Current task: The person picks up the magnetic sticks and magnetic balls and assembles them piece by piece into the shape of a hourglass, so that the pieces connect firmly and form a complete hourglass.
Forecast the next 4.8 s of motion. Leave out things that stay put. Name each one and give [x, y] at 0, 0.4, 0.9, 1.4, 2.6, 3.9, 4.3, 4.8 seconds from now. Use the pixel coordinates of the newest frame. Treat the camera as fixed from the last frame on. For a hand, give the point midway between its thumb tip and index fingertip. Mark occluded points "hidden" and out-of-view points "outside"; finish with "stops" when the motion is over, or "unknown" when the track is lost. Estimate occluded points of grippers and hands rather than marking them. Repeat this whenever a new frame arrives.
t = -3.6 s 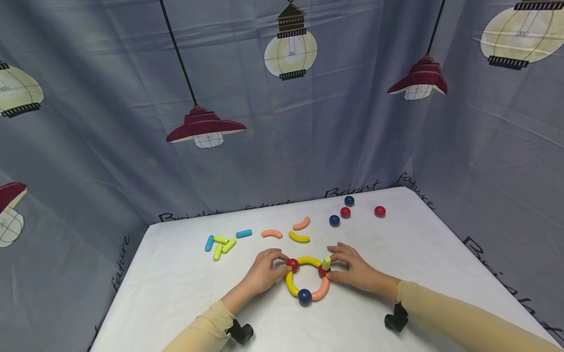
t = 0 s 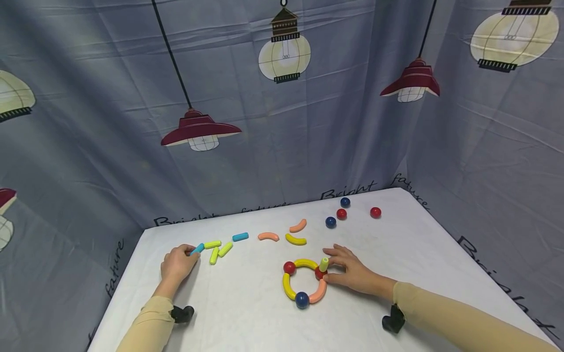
light blue magnetic stick: [197, 249] [198, 248] [197, 249] [184, 254] [282, 251] [288, 258] [289, 256] [308, 249]
left hand: [198, 253] [201, 250] [205, 248] [188, 256] [288, 251] [293, 280] [297, 281] [290, 278]

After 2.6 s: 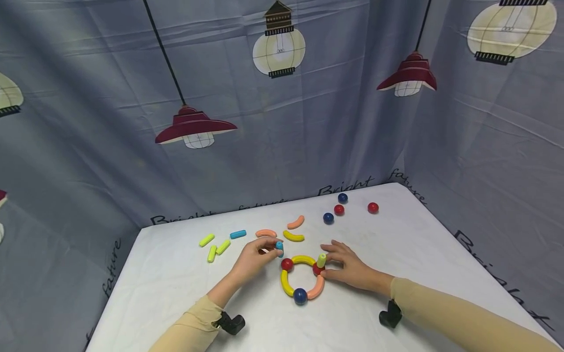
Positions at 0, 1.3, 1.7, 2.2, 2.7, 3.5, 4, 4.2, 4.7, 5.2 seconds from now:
light blue magnetic stick: [279, 248] [285, 254] [287, 253] [306, 245] [320, 254] stops
left hand: [286, 248] [291, 276] [295, 278] [288, 274] [291, 266] [237, 245] [208, 239] stops

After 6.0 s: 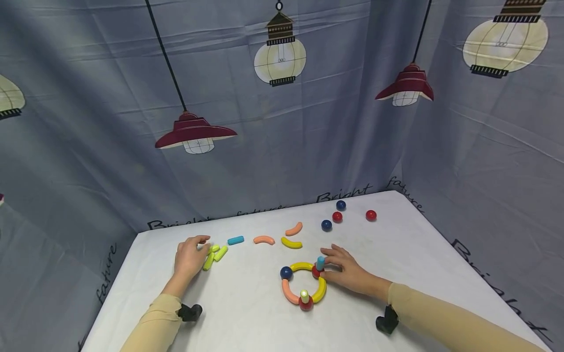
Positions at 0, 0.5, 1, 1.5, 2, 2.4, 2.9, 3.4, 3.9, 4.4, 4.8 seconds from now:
lime green magnetic stick: [212, 248] [212, 249] [199, 249] [225, 238] [267, 252] [283, 261] stops
left hand: [212, 242] [213, 249] [201, 250] [230, 239] [274, 255] [289, 262] [292, 270] stops
right hand: [324, 273] [324, 273] [324, 273] [325, 273] [325, 272] [324, 272] [324, 273] [324, 273] [323, 272] [328, 265] [341, 228]

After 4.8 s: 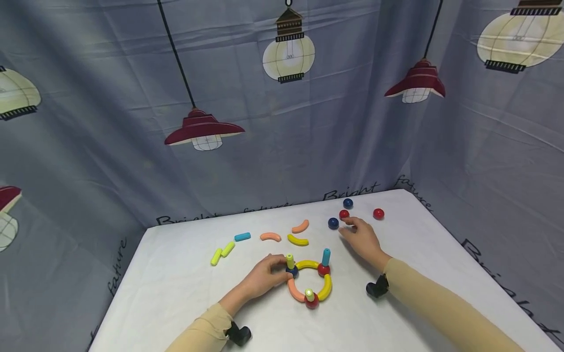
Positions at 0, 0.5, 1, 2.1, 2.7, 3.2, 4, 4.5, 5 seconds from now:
dark blue magnetic ball: [333, 223] [333, 223] [333, 225] [308, 222] [289, 245] [289, 250] [289, 250] [288, 250] [298, 250]
left hand: [298, 270] [298, 270] [298, 270] [298, 270] [299, 270] [298, 268] [295, 252] [296, 250] [304, 251]
right hand: [348, 226] [342, 225] [341, 225] [312, 225] [294, 247] [293, 252] [322, 239] [331, 257] [323, 260]

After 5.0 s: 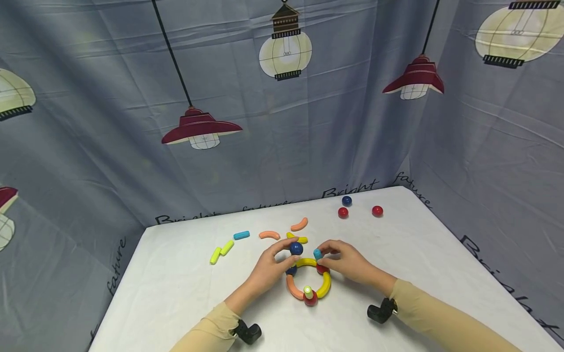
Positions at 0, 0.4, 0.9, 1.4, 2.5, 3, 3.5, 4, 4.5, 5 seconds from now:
lime green magnetic stick: [293, 261] [300, 261] [299, 259] [298, 260] [293, 272] [294, 273] [295, 273] [298, 274] stops
left hand: [303, 249] [309, 249] [311, 251] [305, 265] [298, 287] [293, 259] [299, 259] [305, 259] [308, 259] [306, 269]
right hand: [322, 258] [319, 260] [317, 261] [322, 265] [310, 242] [333, 256] [323, 262] [317, 263] stops

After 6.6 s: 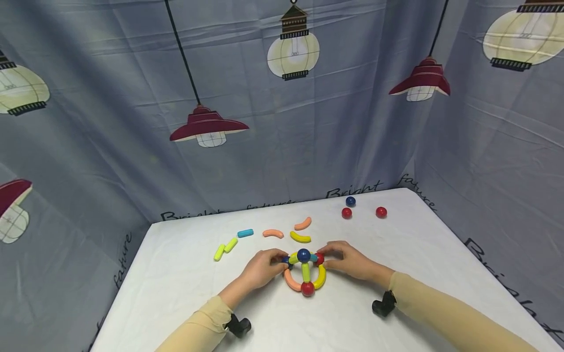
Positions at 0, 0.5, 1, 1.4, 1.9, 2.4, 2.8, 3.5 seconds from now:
lime green magnetic stick: [219, 252] [219, 252] [219, 252] [219, 252] [219, 252] [219, 250] [215, 250] [210, 245]
left hand: [293, 262] [293, 262] [290, 259] [247, 244] [223, 251] [222, 251] [217, 254] [214, 247]

